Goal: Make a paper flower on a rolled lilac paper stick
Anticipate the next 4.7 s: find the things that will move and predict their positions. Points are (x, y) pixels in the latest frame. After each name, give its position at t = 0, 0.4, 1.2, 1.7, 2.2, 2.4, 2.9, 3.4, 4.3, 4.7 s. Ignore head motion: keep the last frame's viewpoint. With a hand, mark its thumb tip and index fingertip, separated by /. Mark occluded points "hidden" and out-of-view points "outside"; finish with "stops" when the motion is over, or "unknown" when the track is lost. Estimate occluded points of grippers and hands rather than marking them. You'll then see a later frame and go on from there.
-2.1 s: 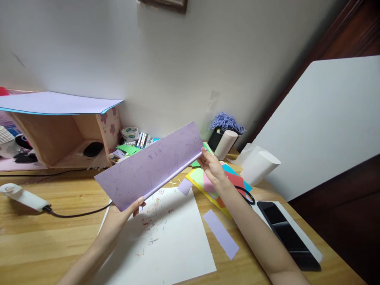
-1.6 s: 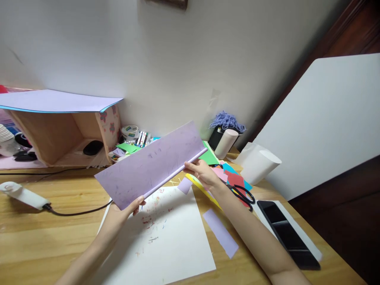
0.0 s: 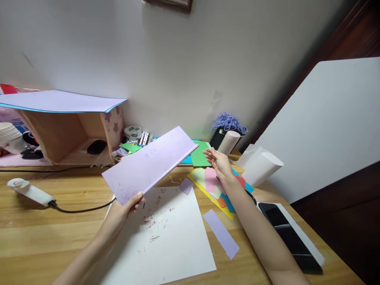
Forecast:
lilac paper sheet: (151, 164) (151, 162) (157, 161) (163, 164) (129, 171) (134, 173) (141, 176) (147, 173) (144, 170) (144, 170)
rolled lilac paper stick: (165, 173) (164, 172) (167, 173) (164, 180) (124, 197) (125, 195) (124, 191) (130, 189) (129, 178) (129, 178)
left hand: (144, 193)/(139, 195) (141, 192)/(138, 191) (143, 193)/(140, 193) (132, 188)/(131, 191) (140, 194)/(141, 196) (140, 192)/(140, 196) (144, 197)/(145, 199) (143, 197)/(147, 197) (148, 201)/(149, 203) (147, 201)/(147, 206)
right hand: (209, 147)/(205, 151) (190, 162)/(192, 169) (205, 151)/(200, 150) (195, 172)/(194, 169) (165, 191)/(165, 190) (160, 200)/(157, 197) (154, 205)/(152, 204) (152, 211)/(147, 216) (151, 211)/(146, 218) (152, 215)/(145, 220)

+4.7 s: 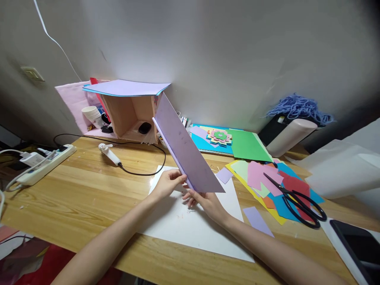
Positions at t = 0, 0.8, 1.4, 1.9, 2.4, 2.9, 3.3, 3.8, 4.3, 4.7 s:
lilac paper sheet: (185, 149) (183, 154) (177, 155) (176, 157) (179, 155) (177, 158) (198, 144) (224, 118) (204, 123) (213, 124)
rolled lilac paper stick: (173, 154) (169, 158) (166, 162) (164, 165) (164, 164) (162, 167) (180, 148) (212, 130) (200, 134) (206, 135)
black scissors: (293, 199) (293, 199) (293, 199) (293, 199) (293, 199) (293, 199) (293, 199) (295, 194) (289, 181) (265, 188)
left hand: (188, 176)/(187, 181) (176, 163)/(178, 167) (164, 154)/(167, 155) (156, 151)/(158, 152) (154, 149)/(157, 149) (149, 148)/(152, 149) (197, 172)/(196, 178) (234, 153)/(228, 152) (225, 152)/(222, 154) (233, 156)/(228, 157)
right hand: (191, 189)/(184, 192) (190, 192)/(183, 197) (190, 193)/(184, 198) (190, 193)/(184, 199) (189, 193)/(183, 199) (188, 195)/(181, 205) (196, 181)/(190, 201) (304, 203)/(305, 201) (282, 184)/(284, 181) (258, 194)/(264, 195)

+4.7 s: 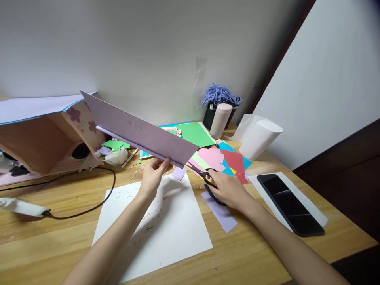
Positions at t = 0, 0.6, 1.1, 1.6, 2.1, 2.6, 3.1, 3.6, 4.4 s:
lilac paper sheet: (142, 133) (145, 136) (165, 133) (155, 128) (157, 130) (160, 130) (162, 130) (167, 134) (178, 140)
rolled lilac paper stick: (140, 146) (145, 149) (154, 148) (146, 146) (148, 146) (149, 145) (151, 146) (154, 148) (161, 152)
black scissors: (206, 177) (205, 184) (201, 191) (194, 185) (195, 187) (193, 186) (191, 187) (189, 189) (186, 190)
left hand: (170, 159)/(170, 160) (176, 162)/(176, 163) (178, 164)/(177, 165) (171, 159)/(170, 162) (171, 159)/(170, 161) (172, 162)/(173, 162) (172, 163)/(172, 162) (172, 164)/(175, 164) (178, 171)/(179, 171)
right hand: (204, 184)/(210, 181) (202, 189)/(209, 189) (203, 194)/(202, 208) (193, 188)/(199, 199) (191, 192)/(203, 197) (188, 193)/(199, 198) (186, 194)/(194, 199) (183, 195)/(191, 199) (180, 194)/(189, 200)

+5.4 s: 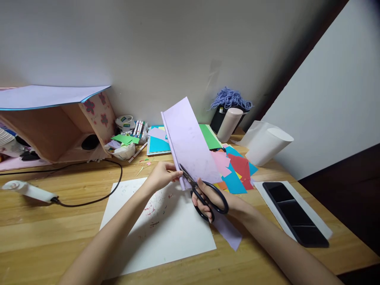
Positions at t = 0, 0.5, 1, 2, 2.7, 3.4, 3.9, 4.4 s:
lilac paper sheet: (190, 142) (190, 139) (186, 137) (184, 141) (189, 138) (192, 145) (198, 146) (199, 146)
rolled lilac paper stick: (173, 150) (173, 149) (169, 146) (167, 150) (170, 150) (173, 154) (178, 156) (177, 156)
black scissors: (197, 190) (193, 182) (185, 176) (182, 176) (182, 176) (184, 178) (185, 174) (187, 171)
left hand: (184, 173)/(184, 175) (184, 167)/(183, 162) (182, 164)/(167, 150) (182, 167)/(171, 153) (182, 171)/(178, 157) (182, 177)/(179, 171) (187, 180)/(183, 174) (186, 181)/(183, 176)
right hand: (198, 177)/(194, 205) (190, 174)/(188, 196) (185, 165)/(179, 189) (181, 169)/(176, 189) (178, 170)/(176, 188) (179, 170)/(177, 189) (181, 167)/(177, 185) (181, 166)/(178, 186)

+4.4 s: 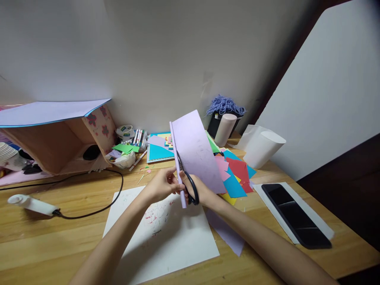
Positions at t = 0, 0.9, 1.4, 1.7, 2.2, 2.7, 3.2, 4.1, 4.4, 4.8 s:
lilac paper sheet: (197, 153) (202, 155) (201, 155) (200, 154) (181, 160) (180, 158) (186, 163) (188, 171) (190, 173) (192, 175)
rolled lilac paper stick: (177, 163) (183, 166) (184, 167) (185, 168) (172, 184) (173, 187) (175, 190) (178, 197) (180, 202) (184, 202)
black scissors: (186, 177) (190, 174) (191, 174) (190, 173) (179, 188) (178, 189) (180, 188) (180, 189) (182, 189) (182, 187)
left hand: (186, 187)/(184, 182) (193, 191)/(188, 186) (195, 193)/(190, 189) (194, 192)/(190, 187) (161, 154)/(160, 161) (160, 156)/(160, 158) (166, 157)/(164, 158) (172, 161)/(164, 155) (174, 162)/(165, 156) (177, 165)/(168, 156)
right hand: (180, 173)/(179, 193) (184, 170)/(184, 191) (186, 168)/(185, 192) (184, 169)/(185, 189) (171, 190)/(183, 196) (176, 185)/(178, 201) (173, 185)/(183, 195) (174, 184)/(181, 201) (173, 185)/(179, 199) (175, 181)/(181, 196)

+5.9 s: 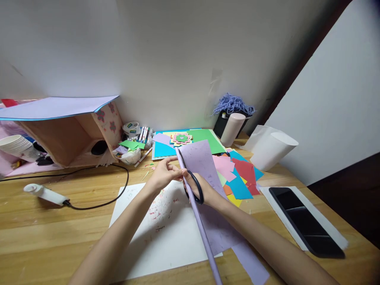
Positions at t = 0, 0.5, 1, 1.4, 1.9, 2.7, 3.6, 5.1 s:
lilac paper sheet: (209, 184) (214, 213) (215, 209) stops
rolled lilac paper stick: (195, 210) (196, 210) (181, 181) (183, 174) (183, 172) (180, 167) (177, 174) (164, 149)
black scissors: (189, 177) (191, 174) (187, 171) (192, 168) (191, 167) (191, 169) (190, 173) (229, 160)
left hand: (190, 171)/(181, 159) (192, 174)/(183, 161) (172, 154)/(170, 156) (178, 157)/(178, 160) (182, 161)/(181, 162) (184, 161)/(185, 165) (154, 144)/(157, 144) (173, 153)/(170, 156)
right hand: (186, 171)/(181, 188) (184, 170)/(185, 185) (180, 178)/(182, 184) (183, 173)/(182, 178) (182, 173)/(184, 178) (183, 174)/(183, 179) (181, 180)/(184, 184) (232, 165)/(234, 164)

